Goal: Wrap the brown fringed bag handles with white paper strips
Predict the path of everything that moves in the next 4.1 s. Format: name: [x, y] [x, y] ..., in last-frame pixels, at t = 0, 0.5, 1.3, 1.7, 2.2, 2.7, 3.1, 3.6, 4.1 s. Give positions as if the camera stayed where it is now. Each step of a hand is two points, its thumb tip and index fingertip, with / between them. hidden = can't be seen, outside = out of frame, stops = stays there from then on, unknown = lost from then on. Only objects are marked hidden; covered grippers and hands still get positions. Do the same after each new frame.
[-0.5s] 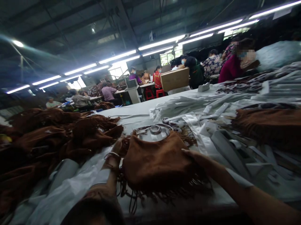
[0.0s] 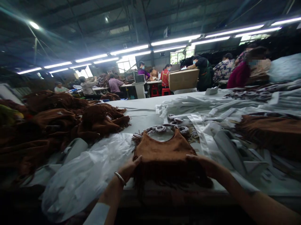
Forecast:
brown fringed bag: [164, 154] [165, 155] [166, 153] [166, 154] [166, 150] [167, 150] [167, 149] [164, 146] [168, 147]
right hand: [187, 157]/[184, 157] [194, 157]/[194, 148] [187, 175]/[189, 175] [206, 189]/[201, 186] [176, 167]/[169, 157] [199, 185]/[181, 173] [175, 184]/[175, 185] [169, 167]/[169, 168] [175, 163]/[169, 155]

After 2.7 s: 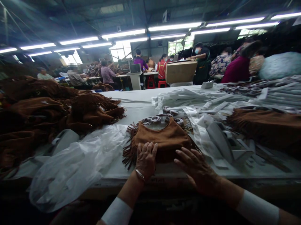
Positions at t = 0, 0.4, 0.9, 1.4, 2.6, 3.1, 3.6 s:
brown fringed bag: [161, 141] [162, 139] [159, 136] [162, 137] [147, 108] [152, 121] [157, 135]
left hand: [155, 157]/[158, 144] [154, 158]/[158, 145] [161, 159]/[161, 144] [161, 155]/[160, 142] unknown
right hand: [190, 172]/[174, 162] [168, 172]/[168, 173] [163, 157]/[163, 157] [169, 153]/[164, 145] [161, 101]/[159, 99] [199, 124]/[195, 119] [175, 147]/[169, 138]

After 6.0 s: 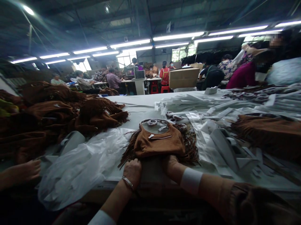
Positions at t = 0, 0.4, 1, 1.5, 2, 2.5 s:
left hand: [137, 166]/[139, 167] [135, 166]/[138, 167] [162, 158]/[161, 155] [157, 142]/[154, 148] [157, 146]/[154, 147] [154, 150]/[153, 148]

